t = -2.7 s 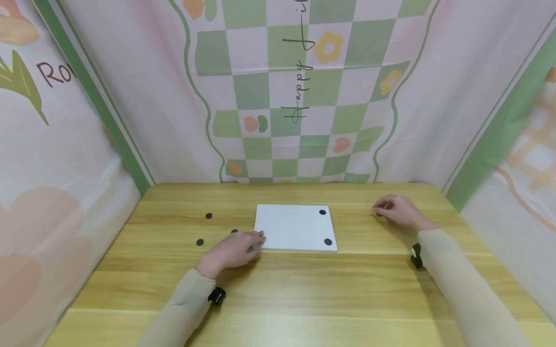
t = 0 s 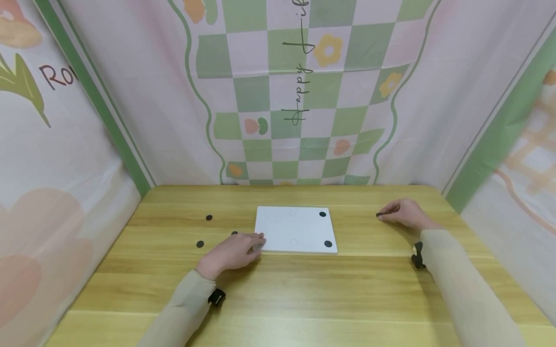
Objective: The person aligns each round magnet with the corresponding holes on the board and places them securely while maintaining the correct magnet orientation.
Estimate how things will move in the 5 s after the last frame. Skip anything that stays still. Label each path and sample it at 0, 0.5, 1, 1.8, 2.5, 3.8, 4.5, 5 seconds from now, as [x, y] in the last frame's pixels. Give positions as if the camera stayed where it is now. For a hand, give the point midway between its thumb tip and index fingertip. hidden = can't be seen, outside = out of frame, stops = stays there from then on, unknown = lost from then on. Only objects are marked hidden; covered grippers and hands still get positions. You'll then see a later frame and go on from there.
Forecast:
round black magnet: [379, 214] [379, 214] [379, 214] [379, 214] [378, 214] [364, 208] [355, 206] [350, 205]
right hand: [390, 216] [391, 216] [392, 217] [392, 216] [391, 217] [378, 210] [369, 208] [363, 207]

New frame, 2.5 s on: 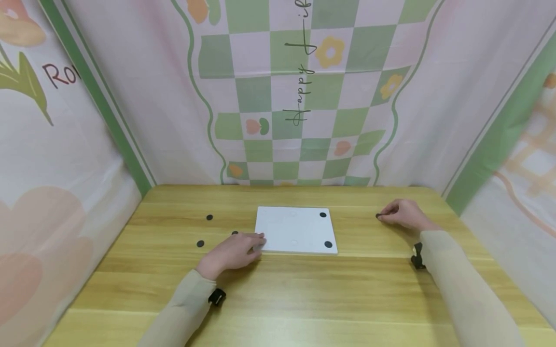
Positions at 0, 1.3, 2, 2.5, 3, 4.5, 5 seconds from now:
round black magnet: [379, 215] [365, 209] [356, 207] [350, 206] [344, 205] [325, 207] [319, 206]
right hand: [392, 218] [378, 211] [369, 209] [363, 208] [358, 206] [339, 208] [333, 208]

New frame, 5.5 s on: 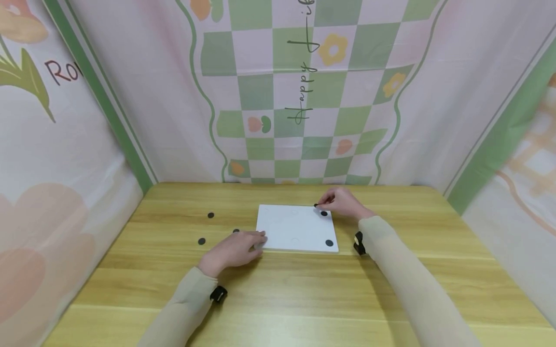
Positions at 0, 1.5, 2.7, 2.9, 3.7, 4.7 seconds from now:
round black magnet: [315, 205] [302, 207] [295, 210] stops
right hand: [330, 207] [316, 209] [309, 211] stops

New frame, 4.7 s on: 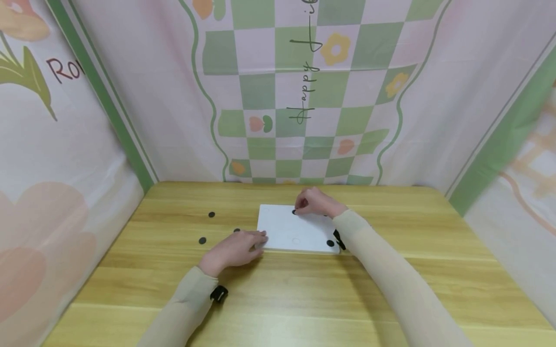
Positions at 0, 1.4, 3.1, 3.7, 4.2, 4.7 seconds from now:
right hand: [307, 211] [320, 214] [331, 244] stops

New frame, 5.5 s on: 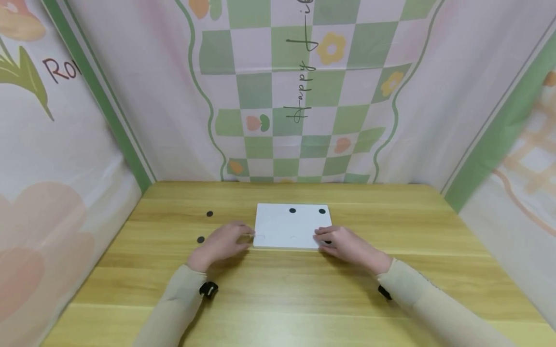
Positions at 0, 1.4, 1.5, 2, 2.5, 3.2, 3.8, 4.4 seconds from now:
left hand: [264, 240] [234, 238] [232, 238] [226, 238] [221, 239] [216, 239] stops

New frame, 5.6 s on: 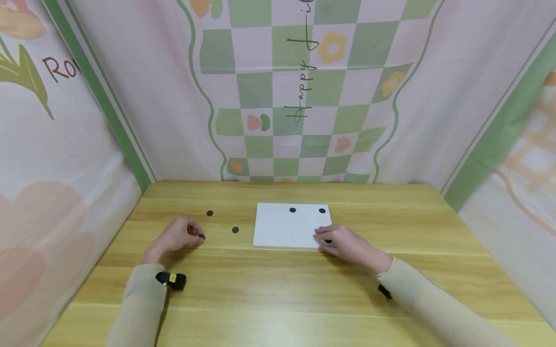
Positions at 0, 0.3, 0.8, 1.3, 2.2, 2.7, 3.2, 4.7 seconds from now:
round black magnet: [202, 236] [205, 233] [211, 231] [219, 230] [232, 228] [241, 229] [252, 229] [271, 229]
left hand: [214, 237] [218, 235] [224, 233] [232, 232] [244, 230] [254, 230] [264, 230] [283, 230]

